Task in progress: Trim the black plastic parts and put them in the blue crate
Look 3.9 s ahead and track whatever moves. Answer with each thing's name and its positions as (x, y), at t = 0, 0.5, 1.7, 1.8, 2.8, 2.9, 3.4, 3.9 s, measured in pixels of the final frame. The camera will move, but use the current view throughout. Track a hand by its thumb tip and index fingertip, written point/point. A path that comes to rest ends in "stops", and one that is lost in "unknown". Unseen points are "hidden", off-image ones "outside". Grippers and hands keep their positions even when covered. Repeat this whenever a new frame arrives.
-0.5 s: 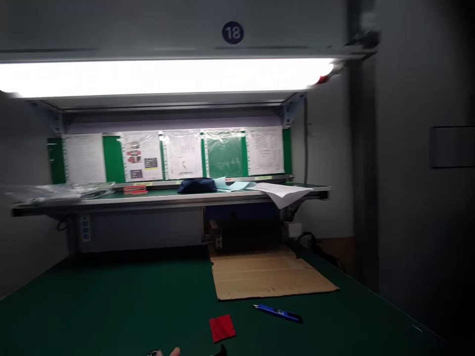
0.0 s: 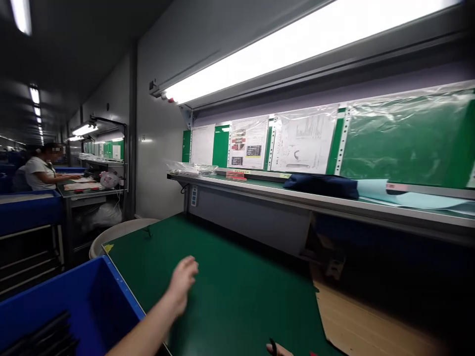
left hand: (199, 259)/(199, 259) outside outside outside outside outside outside outside

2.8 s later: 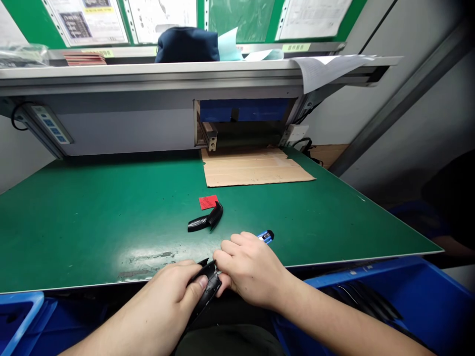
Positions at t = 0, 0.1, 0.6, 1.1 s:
curved black plastic part: (205, 289) (206, 289) (197, 272) (198, 268)
left hand: (210, 275)/(213, 293) (210, 273)/(209, 293) (199, 252)/(205, 248) (201, 250)/(205, 249)
right hand: (207, 279)/(228, 269) (210, 288)/(230, 277) (208, 274)/(220, 255) (206, 263)/(224, 257)

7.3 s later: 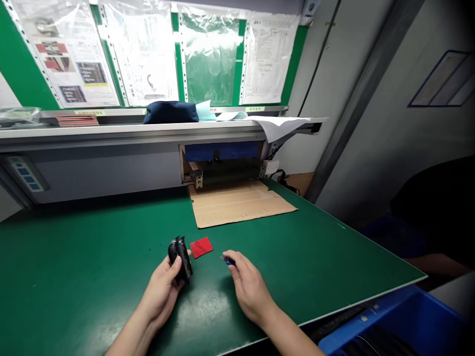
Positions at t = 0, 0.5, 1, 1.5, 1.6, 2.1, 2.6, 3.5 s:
blue utility knife: (231, 261) (214, 270) (221, 273) (217, 278) (213, 287) (225, 277) (236, 293) (217, 334)
curved black plastic part: (176, 261) (169, 264) (170, 268) (172, 274) (172, 272) (193, 276) stops
curved black plastic part: (185, 259) hidden hidden hidden hidden (182, 258) (176, 306) (177, 323)
left hand: (181, 256)/(187, 251) (168, 267)/(166, 249) (170, 274)/(165, 255) (171, 278)/(168, 257) (169, 277)/(165, 257) (186, 268)/(186, 260) (165, 321)/(172, 287) (167, 331)/(177, 300)
right hand: (232, 264)/(224, 255) (191, 282)/(192, 262) (191, 280)/(199, 278) (191, 294)/(203, 294) (196, 291)/(210, 296) (215, 272)/(217, 274) (209, 333)/(202, 301) outside/(218, 347)

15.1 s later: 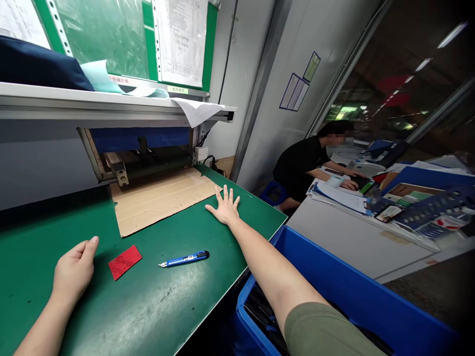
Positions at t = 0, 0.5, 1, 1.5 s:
left hand: (97, 243)/(87, 263) (97, 241)/(89, 262) (119, 237)/(78, 227) (118, 240)/(81, 226)

